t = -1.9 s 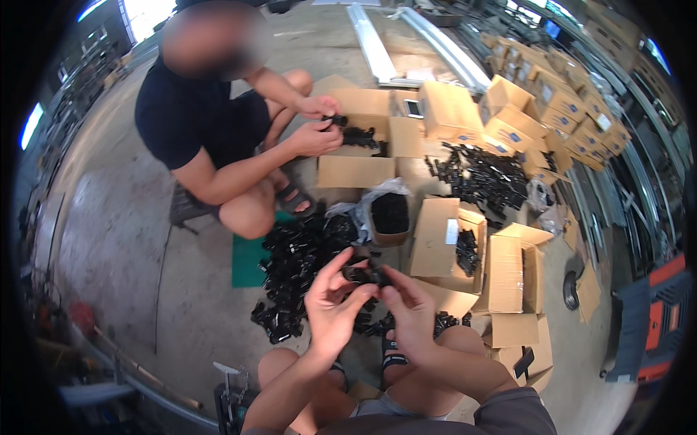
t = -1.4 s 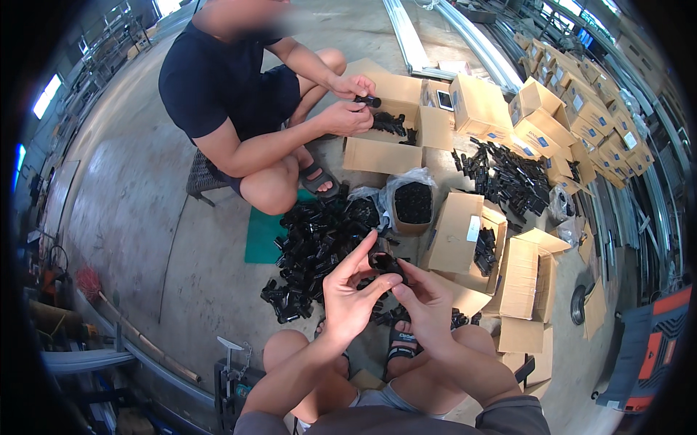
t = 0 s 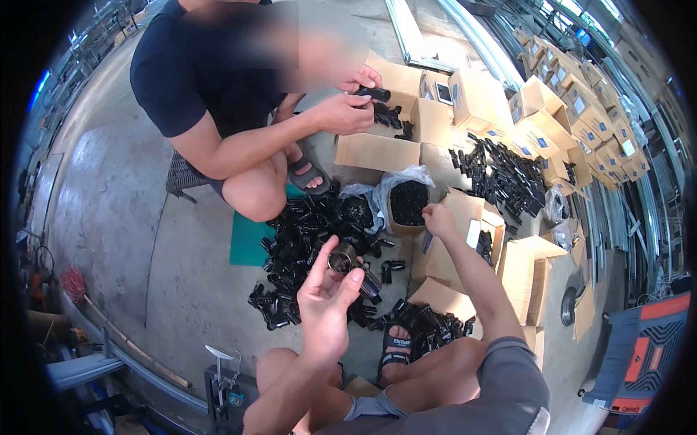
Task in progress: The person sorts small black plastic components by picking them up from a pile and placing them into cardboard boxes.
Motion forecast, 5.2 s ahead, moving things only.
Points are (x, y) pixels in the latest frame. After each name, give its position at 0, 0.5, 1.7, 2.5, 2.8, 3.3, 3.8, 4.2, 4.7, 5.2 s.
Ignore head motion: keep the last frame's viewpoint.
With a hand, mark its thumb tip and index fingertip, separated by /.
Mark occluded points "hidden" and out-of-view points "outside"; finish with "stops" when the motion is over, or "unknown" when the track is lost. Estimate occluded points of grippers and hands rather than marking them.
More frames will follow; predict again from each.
black pipe joint connector: (353, 268) (352, 266) (391, 287) (408, 297) (387, 282) (399, 296) (393, 284) (389, 284) (392, 278) (378, 285)
left hand: (360, 272)/(335, 241) (361, 268)/(338, 242) (395, 304)/(380, 245) (417, 318)/(409, 280) (402, 300)/(376, 252) (385, 296)/(375, 274) (384, 287)/(389, 273) (377, 284)/(383, 272) (380, 285)/(385, 270) (360, 286)/(369, 273)
right hand: (424, 215)/(424, 210) (401, 221)/(400, 218) (426, 299)/(435, 285) (424, 302)/(434, 300) (401, 312)/(414, 290) (407, 304)/(402, 283) (407, 281)/(412, 253) (406, 278)/(408, 261) (405, 287)/(406, 275) (418, 275)/(414, 256)

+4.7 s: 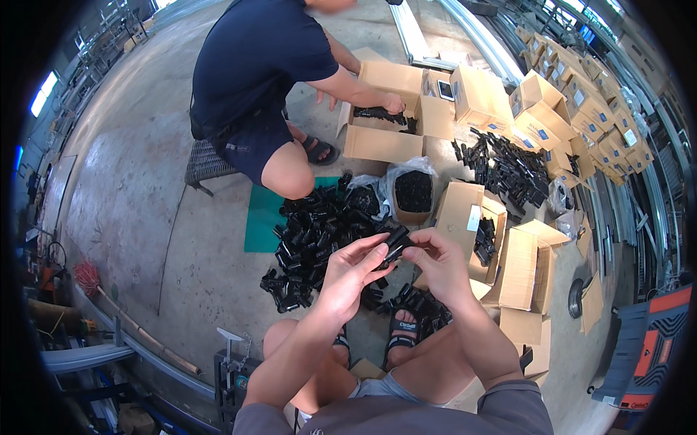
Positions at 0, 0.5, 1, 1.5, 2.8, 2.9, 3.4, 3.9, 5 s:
black pipe joint connector: (393, 244) (380, 247) (310, 217) (330, 217) (365, 214) (378, 218) (382, 220) (385, 220) (377, 223)
left hand: (381, 247)/(387, 236) (362, 245)/(372, 238) (297, 219)/(310, 211) (318, 221)/(326, 214) (355, 226)/(361, 212) (364, 229)/(370, 213) (372, 232)/(373, 216) (371, 233)/(373, 216) (365, 233)/(362, 218)
right hand: (406, 253)/(406, 241) (416, 240)/(413, 223) (382, 205)/(381, 203) (375, 210)/(374, 206) (391, 234)/(392, 222) (396, 239)/(397, 226) (396, 241)/(398, 229) (396, 241)/(397, 229) (387, 243)/(389, 235)

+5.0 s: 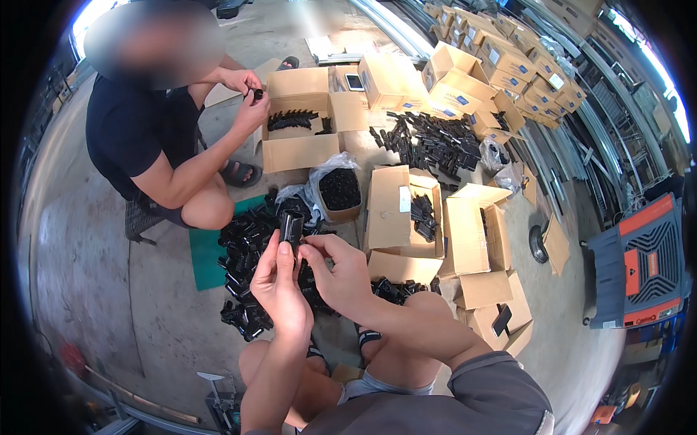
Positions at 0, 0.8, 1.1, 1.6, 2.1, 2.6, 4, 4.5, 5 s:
black pipe joint connector: (291, 233) (292, 235) (292, 236) (302, 233) (304, 233) (392, 265) hidden hidden hidden
black pipe joint connector: hidden hidden hidden hidden hidden hidden (415, 245) (343, 250) (338, 249)
left hand: (280, 247)/(277, 232) (281, 250)/(278, 234) (285, 249)/(281, 233) (289, 248)/(284, 232) (291, 245)/(297, 232) (360, 269)/(340, 244) (369, 283)/(358, 249) (354, 265)/(354, 245) (339, 264)/(345, 245)
right hand: (305, 250)/(306, 242) (305, 249)/(309, 253) (309, 246)/(310, 251) (311, 246)/(313, 250) (331, 222)/(328, 219) (400, 258)/(395, 256) (425, 241)/(424, 240) (347, 253)/(350, 224) (349, 234)/(342, 221)

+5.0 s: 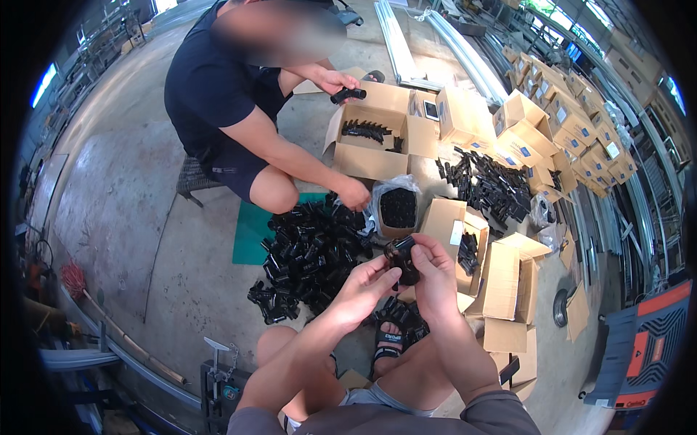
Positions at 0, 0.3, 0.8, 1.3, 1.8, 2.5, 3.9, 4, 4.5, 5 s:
black pipe joint connector: (402, 259) (407, 259) (404, 265) (405, 267) (404, 270) (406, 273) (369, 261) (365, 258) (362, 263) (366, 240)
left hand: (401, 272)/(408, 257) (408, 276)/(413, 254) (406, 284)/(406, 242) (404, 290)/(405, 243) (401, 293)/(404, 242) (409, 296)/(404, 242) (372, 262)/(361, 244) (369, 262)/(359, 244) (363, 261)/(351, 239) (365, 242)/(351, 215)
right hand: (415, 249)/(412, 236) (414, 250)/(415, 236) (411, 270)/(416, 241) (408, 277)/(414, 248) (408, 283)/(415, 253) (408, 283)/(415, 254) (407, 203)/(409, 202) (400, 205)/(404, 204) stops

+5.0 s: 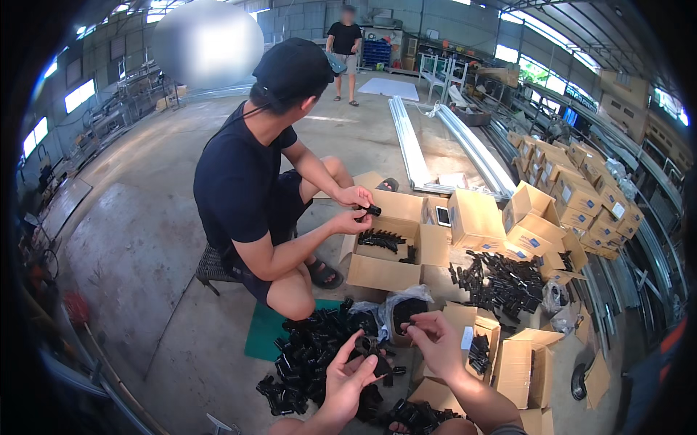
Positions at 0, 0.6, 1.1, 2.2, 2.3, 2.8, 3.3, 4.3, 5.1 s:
black pipe joint connector: (375, 358) (388, 374) (397, 367) (376, 355) (369, 355) (332, 348) (331, 356) (357, 338) (371, 342)
left hand: (373, 361)/(361, 335) (391, 386)/(379, 344) (401, 381)/(389, 344) (368, 360)/(373, 350) (360, 358)/(369, 349) (320, 352)/(332, 346) (324, 354)/(332, 350) (354, 353)/(349, 340) (364, 358)/(359, 343)
right hand: (410, 328)/(410, 321) (407, 380)/(411, 374) (412, 372)/(414, 364) (384, 354)/(380, 353) (375, 354)/(375, 347) (388, 320)/(388, 320) (363, 335)/(364, 336) (369, 354)/(372, 343) (374, 355)/(383, 352)

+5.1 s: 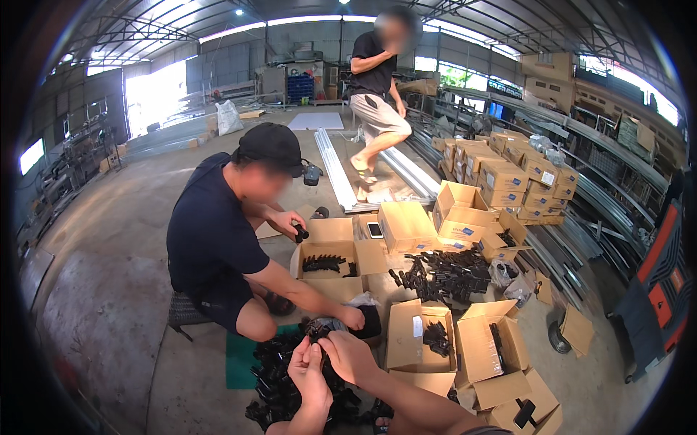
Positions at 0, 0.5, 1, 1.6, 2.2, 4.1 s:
black pipe joint connector: (318, 334) (322, 337) (319, 341) (419, 378) hidden hidden
left hand: (316, 347)/(310, 338) (318, 349)/(313, 339) (316, 348)/(312, 339) (362, 390)/(355, 359) (347, 394)/(346, 373) (338, 362)/(342, 358)
right hand: (323, 343)/(330, 341) (328, 343)/(335, 344) (344, 329)/(348, 356) (415, 366)/(420, 367) (454, 381)/(457, 383) (343, 350)/(344, 343)

